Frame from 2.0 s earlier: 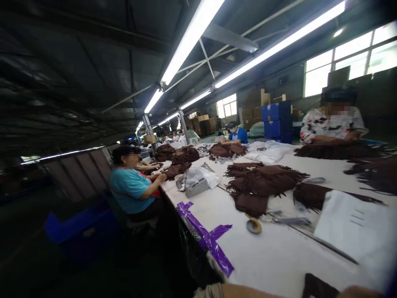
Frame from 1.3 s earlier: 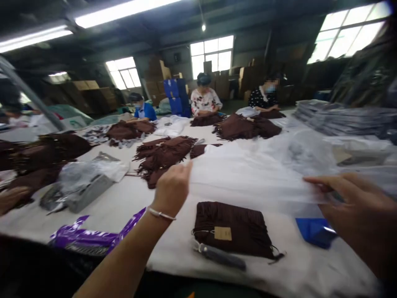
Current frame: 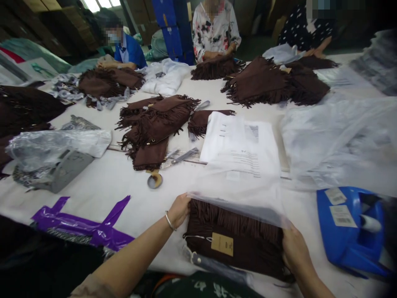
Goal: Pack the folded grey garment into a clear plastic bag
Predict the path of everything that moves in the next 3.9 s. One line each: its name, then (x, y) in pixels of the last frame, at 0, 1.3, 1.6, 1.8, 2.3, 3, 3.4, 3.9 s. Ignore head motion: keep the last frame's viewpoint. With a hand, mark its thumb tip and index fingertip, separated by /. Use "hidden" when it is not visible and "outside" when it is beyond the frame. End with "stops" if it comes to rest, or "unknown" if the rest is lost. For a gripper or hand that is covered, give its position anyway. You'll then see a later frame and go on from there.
folded dark brown fringed garment with tag: (234, 240) (238, 264) (244, 266) (241, 248) (238, 233) (234, 223) (234, 214) (233, 206)
clear plastic bag: (239, 186) (238, 240) (242, 246) (236, 228) (231, 216) (228, 215) (230, 218) (232, 213)
left hand: (197, 195)/(202, 194) (176, 291)/(182, 281) (183, 294)/(188, 288) (186, 259)/(191, 265) (224, 259)/(229, 268) (255, 254)/(267, 243) (246, 296)/(263, 293) (182, 241)/(187, 227)
right hand: (280, 217)/(271, 213) outside outside (305, 296)/(292, 277) (293, 267)/(280, 253) (297, 278)/(281, 270) (288, 296)/(260, 289) (195, 232)/(189, 217)

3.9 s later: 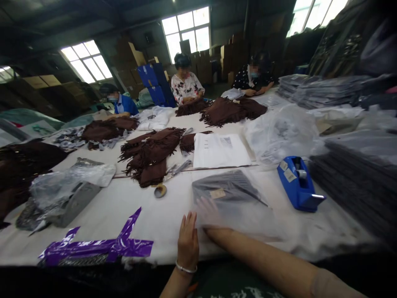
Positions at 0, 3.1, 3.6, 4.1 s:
folded dark brown fringed garment with tag: (227, 195) (236, 175) (236, 175) (226, 191)
clear plastic bag: (231, 207) (236, 174) (225, 205) (225, 202)
right hand: (201, 220)/(194, 210) (287, 125)/(284, 126) (241, 218)/(242, 222) (220, 195)/(220, 184)

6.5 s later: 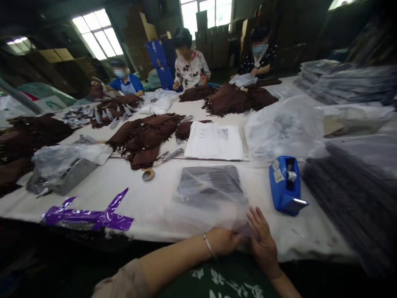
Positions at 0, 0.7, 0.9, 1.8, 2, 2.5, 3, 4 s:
clear plastic bag: (208, 200) (214, 204) (213, 203) (214, 205) (211, 206) (210, 205) (210, 203) (220, 205)
right hand: (254, 233)/(248, 217) (259, 238)/(234, 221) (267, 244)/(239, 222) (244, 214)/(248, 218) (243, 213)/(249, 219) (283, 210)/(283, 210) (308, 209)/(301, 206) (236, 205)/(234, 184)

